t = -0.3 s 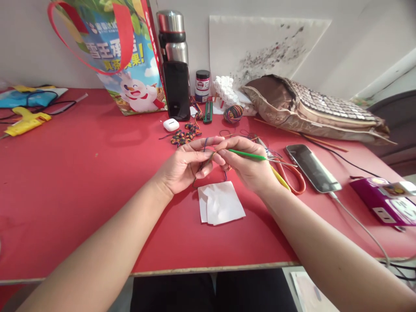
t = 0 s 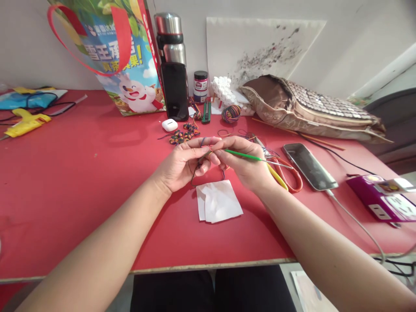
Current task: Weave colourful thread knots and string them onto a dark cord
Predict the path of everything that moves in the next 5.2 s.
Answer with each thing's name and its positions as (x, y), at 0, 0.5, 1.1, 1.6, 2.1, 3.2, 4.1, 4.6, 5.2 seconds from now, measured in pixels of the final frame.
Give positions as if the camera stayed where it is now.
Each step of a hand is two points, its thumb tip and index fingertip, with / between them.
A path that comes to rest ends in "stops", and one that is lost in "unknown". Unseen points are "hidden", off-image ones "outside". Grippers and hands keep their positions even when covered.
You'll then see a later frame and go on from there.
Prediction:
green-handled crochet hook: (242, 155) (245, 155) (252, 158) (251, 152) (244, 148) (245, 160) (227, 167) (246, 154) (241, 152)
multicoloured thread strand: (206, 155) (208, 151) (207, 149) (208, 148) (207, 148) (208, 148) (205, 144) (205, 145) (207, 149)
left hand: (213, 149)/(220, 142) (213, 150)/(218, 137) (210, 147)/(214, 133) (210, 145)/(214, 132) (210, 151)/(217, 134) (214, 148)/(220, 129) (208, 143)/(212, 119) (204, 147)/(213, 130) (209, 152)/(220, 132)
right hand: (213, 153)/(215, 151) (217, 150)/(214, 149) (224, 143)/(214, 146) (223, 147)/(218, 143) (227, 139)/(224, 145) (219, 149)/(219, 157) (214, 154)/(209, 146) (222, 142)/(222, 154) (228, 140)/(223, 149)

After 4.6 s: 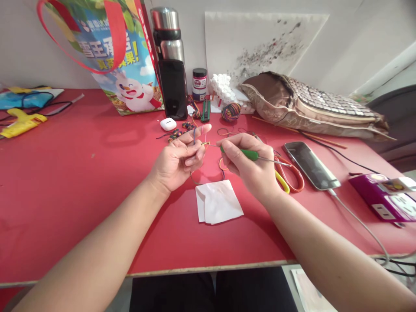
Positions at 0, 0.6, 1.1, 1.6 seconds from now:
green-handled crochet hook: (247, 153) (241, 152) (238, 151) (244, 146)
left hand: (203, 146)/(212, 129) (208, 152)/(219, 130) (207, 148)/(213, 136) (208, 149)/(208, 137)
right hand: (222, 141)/(222, 153) (228, 139)/(222, 148) (215, 145)/(211, 146) (220, 142)/(219, 144)

